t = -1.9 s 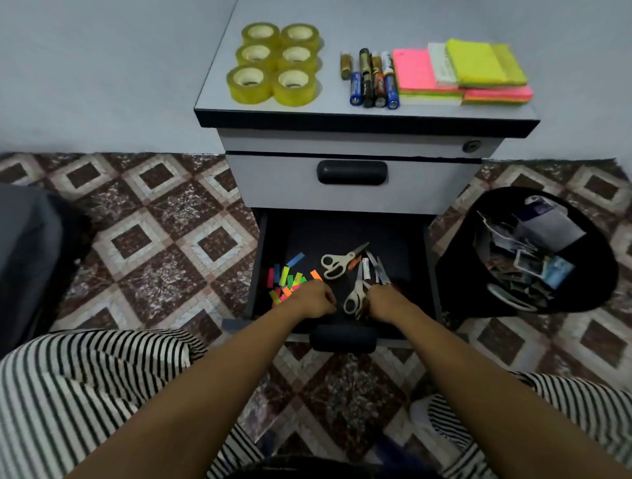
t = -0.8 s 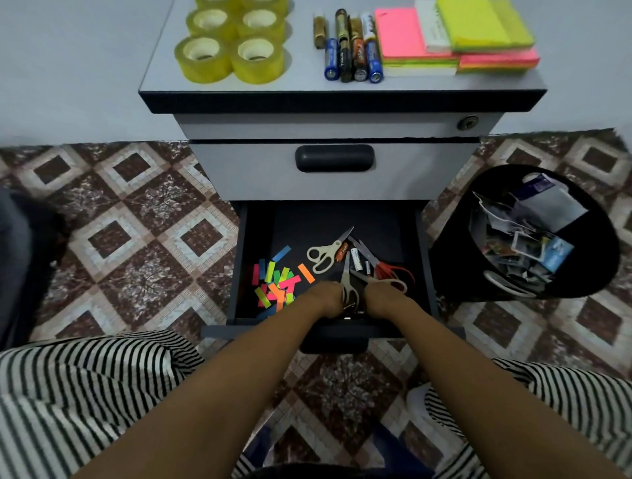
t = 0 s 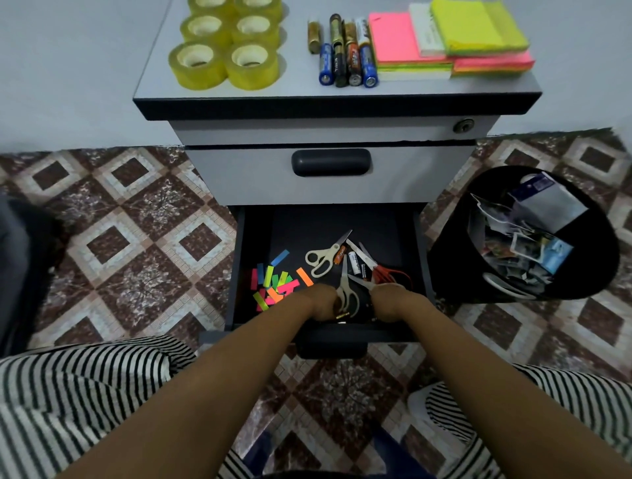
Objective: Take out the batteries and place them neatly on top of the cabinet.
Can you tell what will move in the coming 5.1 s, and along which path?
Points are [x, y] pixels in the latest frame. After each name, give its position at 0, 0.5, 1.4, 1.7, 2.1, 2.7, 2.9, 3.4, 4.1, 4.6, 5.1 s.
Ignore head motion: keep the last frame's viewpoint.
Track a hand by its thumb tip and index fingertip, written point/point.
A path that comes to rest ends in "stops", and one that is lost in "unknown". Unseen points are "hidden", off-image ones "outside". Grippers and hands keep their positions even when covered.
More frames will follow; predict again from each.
gold and white battery: [342, 318] [332, 316] [327, 196] [346, 87] [310, 39] [312, 63] stops
blue battery: hidden hidden [362, 221] [376, 124] [371, 69] [368, 64] [366, 64] [363, 49] [360, 23] [319, 10] [293, 28]
small orange and silver battery: hidden hidden [357, 201] [365, 99] hidden hidden hidden [356, 14] outside outside outside
left hand: [336, 313]/[329, 310] [323, 311]/[321, 309] [339, 203]/[334, 207] [344, 90]/[336, 91] [309, 38]/[296, 30] [308, 48]/[297, 30] [310, 39]/[299, 27] [299, 9]/outside [290, 31]/[298, 14] outside [288, 14]/[290, 7]
right hand: [375, 311]/[372, 304] [380, 310]/[376, 300] [359, 211]/[356, 212] [370, 111]/[372, 115] [373, 61]/[375, 71] [364, 49]/[371, 52] [362, 52]/[369, 57] [361, 35]/[363, 39] [358, 11]/[362, 18] [314, 8]/[326, 9] [335, 5]/[339, 16]

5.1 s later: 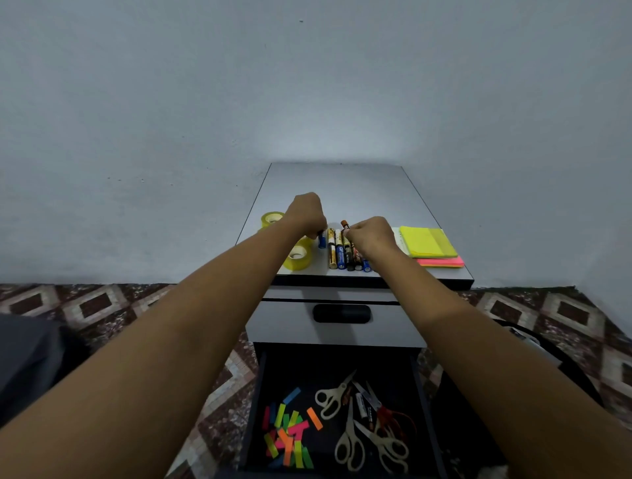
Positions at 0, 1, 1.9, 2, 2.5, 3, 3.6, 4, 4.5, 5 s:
small orange and silver battery: [345, 227] [339, 237] [322, 253] [320, 255] [321, 258] [322, 257] stops
left hand: [319, 229]/[320, 227] [338, 228]/[331, 234] [317, 242]/[312, 237] [319, 242]/[313, 236] [324, 243]/[315, 243] [320, 252]/[309, 247] [326, 238]/[320, 243] [338, 344]/[332, 343] [321, 424]/[317, 425] [348, 389]/[343, 395]
right hand: [346, 231]/[348, 233] [339, 230]/[340, 239] [332, 256]/[331, 255] [332, 255]/[331, 253] [327, 256]/[328, 253] [322, 255]/[330, 246] [329, 250]/[333, 245] [341, 339]/[344, 325] [375, 426]/[375, 440] [361, 398]/[366, 412]

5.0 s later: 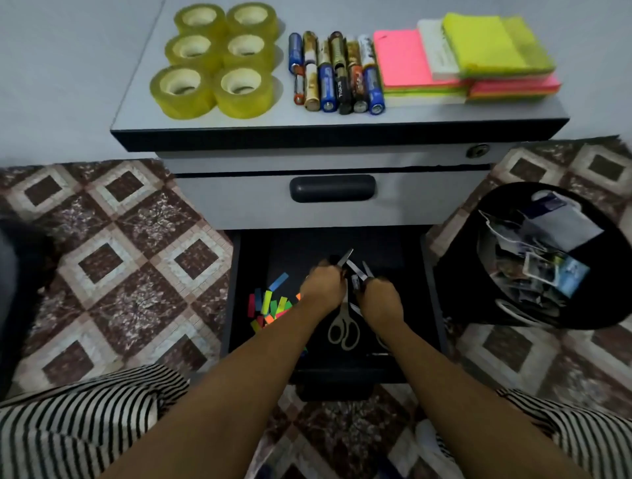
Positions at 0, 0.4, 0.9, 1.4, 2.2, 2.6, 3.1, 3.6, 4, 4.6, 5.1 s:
copper and brown battery: [344, 285] [347, 279] [351, 271] [374, 227] [348, 20] [342, 41] [346, 60] stops
white battery: [355, 282] [356, 280] [361, 268] [383, 216] [370, 34] [366, 48] [365, 63] stops
small silver battery with orange end: hidden hidden hidden [369, 306] [369, 306] [369, 306] [369, 306] [369, 306] [369, 306] [369, 306] [362, 296]
left hand: [342, 272]/[337, 277] [342, 275]/[335, 276] [353, 276]/[350, 282] [372, 224]/[366, 228] [357, 34]/[343, 56] [352, 56]/[330, 63] [337, 47]/[330, 62] [377, 146]/[374, 166] [350, 298]/[350, 308] [330, 310]/[330, 313] [314, 307]/[315, 308]
right hand: [357, 279]/[363, 291] [358, 285]/[360, 286] [360, 272]/[360, 278] [376, 220]/[383, 235] [354, 31]/[405, 48] [368, 47]/[391, 62] [381, 49]/[388, 73] [385, 123]/[382, 134] [388, 291]/[386, 295] [371, 306]/[361, 294] [366, 300]/[368, 285]

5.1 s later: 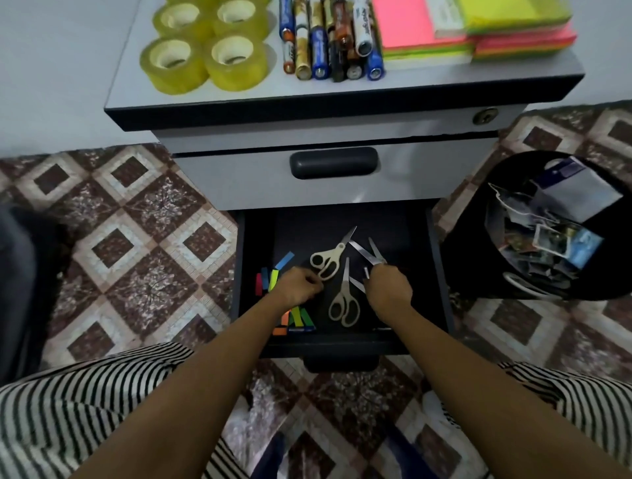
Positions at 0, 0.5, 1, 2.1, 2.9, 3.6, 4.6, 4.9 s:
small silver battery with orange end: [366, 274] [377, 265] [389, 256] [380, 258] [396, 40] [369, 17] [341, 32] [344, 33]
small black and orange battery: [382, 329] [382, 329] [389, 327] [367, 277] [335, 73] [323, 10] [316, 25] [318, 23]
left hand: [319, 286]/[320, 287] [362, 312]/[358, 315] [388, 316]/[379, 316] [356, 282]/[357, 284] [337, 102]/[334, 96] [321, 16]/[310, 20] [317, 14]/[308, 26] [314, 20]/[304, 31]
right hand: [371, 278]/[373, 263] [374, 270]/[386, 281] [382, 256]/[401, 268] [377, 262]/[379, 270] [397, 57]/[403, 69] [383, 36]/[390, 38] [334, 15]/[371, 15] [341, 26]/[363, 27]

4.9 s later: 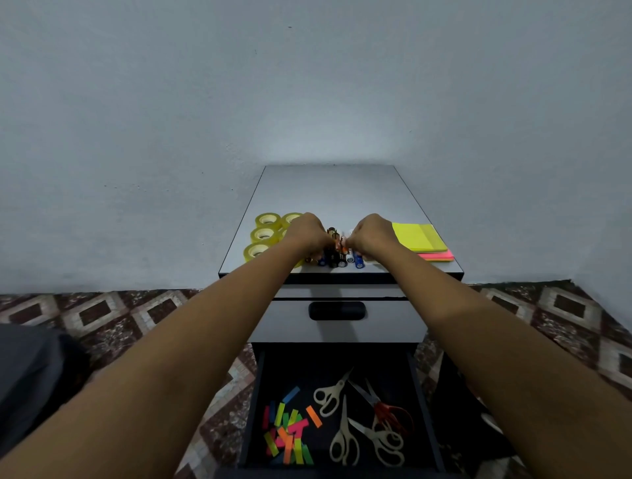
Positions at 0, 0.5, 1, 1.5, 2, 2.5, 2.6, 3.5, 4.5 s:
blue and silver battery: hidden hidden hidden hidden hidden hidden [304, 460] [356, 348] [352, 241]
left hand: [329, 240]/[325, 245] [335, 247]/[331, 254] [324, 406]/[324, 402] [306, 441]/[309, 445] [312, 455]/[317, 450] [297, 453]/[294, 460] [299, 449]/[296, 458] [353, 352]/[356, 339] [332, 228]/[337, 226]
right hand: [342, 243]/[353, 243] [348, 249]/[350, 253] [343, 402]/[344, 405] [338, 451]/[341, 438] [338, 456]/[338, 460] [337, 456]/[341, 458] [337, 450]/[339, 459] [354, 348]/[350, 352] [352, 236]/[362, 237]

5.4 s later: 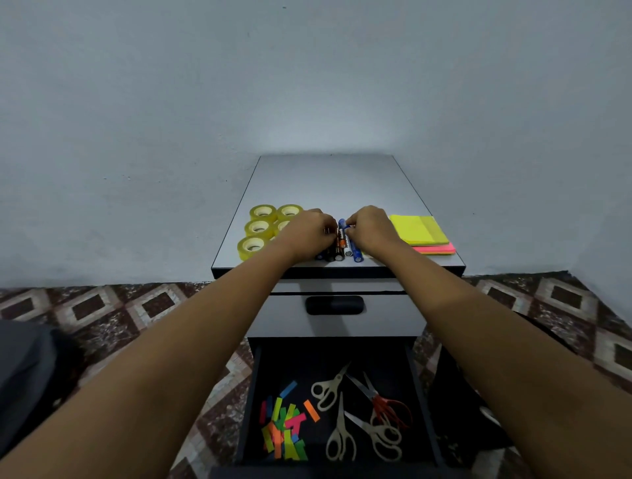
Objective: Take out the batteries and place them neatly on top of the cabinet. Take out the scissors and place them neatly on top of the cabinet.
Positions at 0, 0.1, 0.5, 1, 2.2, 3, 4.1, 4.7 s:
cream-handled scissors: [341, 433] [341, 433] [341, 433] [341, 433] [356, 431] [359, 441] [365, 312] [369, 196]
cream-handled scissors: [375, 431] [375, 431] [375, 431] [375, 431] [376, 416] [384, 428] [423, 330] [399, 207]
red-handled scissors: [379, 403] [379, 403] [379, 403] [379, 403] [372, 403] [369, 411] [369, 411] hidden
left hand: [332, 230]/[331, 228] [333, 228]/[334, 225] [343, 283]/[346, 277] [337, 420]/[337, 415] [363, 433]/[361, 436] [345, 434]/[349, 418] [363, 318]/[360, 324] [369, 209]/[370, 206]
right hand: [350, 227]/[351, 229] [350, 225]/[351, 228] [359, 274]/[357, 260] [366, 423]/[366, 423] [360, 422]/[368, 434] [381, 409]/[389, 426] [426, 324]/[422, 333] [408, 211]/[400, 210]

